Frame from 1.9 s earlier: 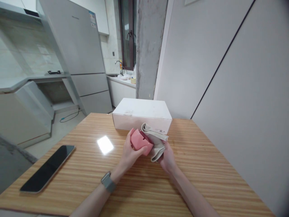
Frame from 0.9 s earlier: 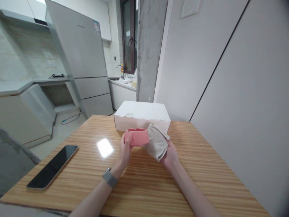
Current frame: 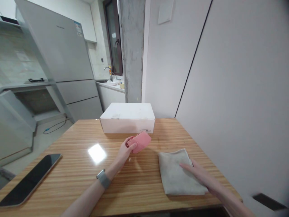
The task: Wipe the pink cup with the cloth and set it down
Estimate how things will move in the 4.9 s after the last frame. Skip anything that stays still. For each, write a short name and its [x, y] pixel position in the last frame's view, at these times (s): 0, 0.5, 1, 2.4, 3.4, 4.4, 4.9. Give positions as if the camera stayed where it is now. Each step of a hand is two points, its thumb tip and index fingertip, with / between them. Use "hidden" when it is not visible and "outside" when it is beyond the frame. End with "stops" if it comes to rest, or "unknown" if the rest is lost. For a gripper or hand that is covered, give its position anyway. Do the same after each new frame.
pink faceted cup: [140, 142] [167, 141] stops
light grey cloth: [179, 173] [183, 171] stops
left hand: [136, 143]/[135, 137] [173, 150]/[161, 133] [177, 150]/[166, 133] [132, 177]/[127, 190] [132, 177]/[125, 189] [133, 179]/[132, 189] [133, 182]/[133, 188]
right hand: [181, 162]/[178, 161] [189, 162]/[187, 150] [190, 162]/[189, 150] [134, 177]/[140, 189] [137, 181]/[147, 189] [134, 181]/[145, 191] [133, 180]/[145, 191]

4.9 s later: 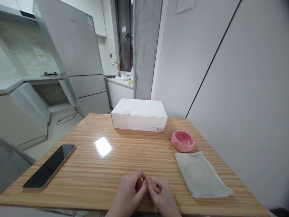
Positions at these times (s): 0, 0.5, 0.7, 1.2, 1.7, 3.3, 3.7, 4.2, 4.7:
pink faceted cup: [182, 142] [182, 142] [182, 142] [182, 142] [182, 142] hidden [110, 135] stops
light grey cloth: [201, 175] [201, 175] [201, 175] [201, 175] [201, 175] [201, 175] [164, 175] [95, 173] [91, 173]
left hand: [146, 181]/[146, 187] [145, 182]/[144, 188] [145, 182]/[144, 187] [144, 181]/[146, 186] [188, 153]/[176, 131] unknown
right hand: [146, 180]/[159, 192] [146, 180]/[159, 193] [147, 180]/[158, 191] [149, 181]/[159, 192] [151, 184]/[161, 192] [190, 194]/[191, 183] [157, 193]/[152, 183] [168, 196]/[165, 185] [161, 180]/[161, 184]

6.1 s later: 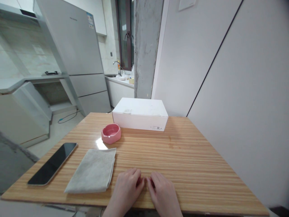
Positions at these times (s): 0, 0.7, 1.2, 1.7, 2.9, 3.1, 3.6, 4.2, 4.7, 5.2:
pink faceted cup: [111, 134] [111, 134] [111, 134] [111, 134] [112, 133] [113, 133] [141, 135] stops
light grey cloth: [93, 171] [93, 171] [93, 171] [93, 171] [93, 171] [93, 171] [93, 171] [93, 171] [87, 189] hidden
left hand: [140, 177]/[139, 183] [140, 177]/[139, 183] [141, 179]/[138, 185] [140, 179]/[138, 185] [118, 134]/[110, 125] [119, 133]/[111, 125] [145, 137]/[142, 126] [140, 145]/[134, 129] [87, 214]/[98, 187] unknown
right hand: [149, 178]/[150, 187] [150, 178]/[150, 187] [150, 179]/[151, 188] [150, 179]/[150, 188] [150, 177]/[153, 189] [150, 178]/[153, 189] [151, 178]/[153, 189] [151, 178]/[154, 190] [150, 179]/[152, 189] [162, 166]/[147, 166]

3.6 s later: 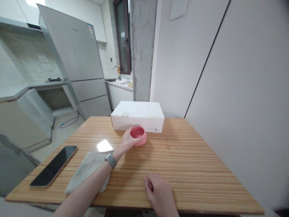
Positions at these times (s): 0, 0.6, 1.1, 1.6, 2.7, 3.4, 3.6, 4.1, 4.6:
pink faceted cup: [138, 136] [139, 138] [139, 138] [139, 138] [144, 137] [136, 143] [136, 143] [133, 151] [138, 144]
light grey cloth: [92, 172] [92, 172] [85, 188] hidden [154, 131] [142, 144] [143, 141] [141, 151] [144, 142]
left hand: [142, 138]/[139, 128] [137, 146]/[131, 131] [85, 213]/[97, 187] unknown
right hand: [147, 178]/[150, 189] [147, 178]/[150, 190] [147, 179]/[148, 189] [156, 165]/[142, 166] [154, 130]/[153, 128] [142, 158]/[136, 143] [140, 154]/[136, 140] [141, 167]/[134, 150] [143, 156]/[137, 144]

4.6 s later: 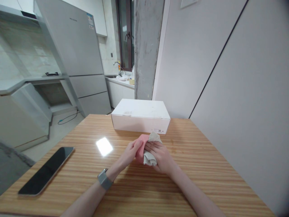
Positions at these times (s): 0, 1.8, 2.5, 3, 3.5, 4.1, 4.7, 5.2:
pink faceted cup: [142, 148] hidden [142, 151] [139, 160] [141, 151] [143, 143] [147, 149] [146, 144]
light grey cloth: [152, 149] [155, 149] [153, 154] [150, 163] [157, 149] [161, 143] [158, 141] [158, 144]
right hand: [148, 162]/[141, 148] [149, 161]/[144, 146] [147, 165]/[142, 152] [145, 174]/[138, 159] [150, 160]/[145, 146] [164, 142]/[160, 134] [157, 138]/[149, 138] [157, 142]/[147, 137]

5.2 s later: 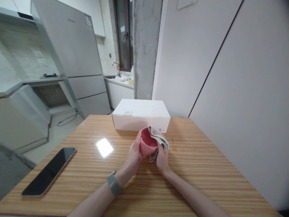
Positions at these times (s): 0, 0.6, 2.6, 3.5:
pink faceted cup: [148, 143] [150, 150] [147, 141] [144, 140]
left hand: [141, 136]/[146, 133] [141, 137]/[149, 140] [143, 139]/[147, 138] [144, 140]/[146, 134]

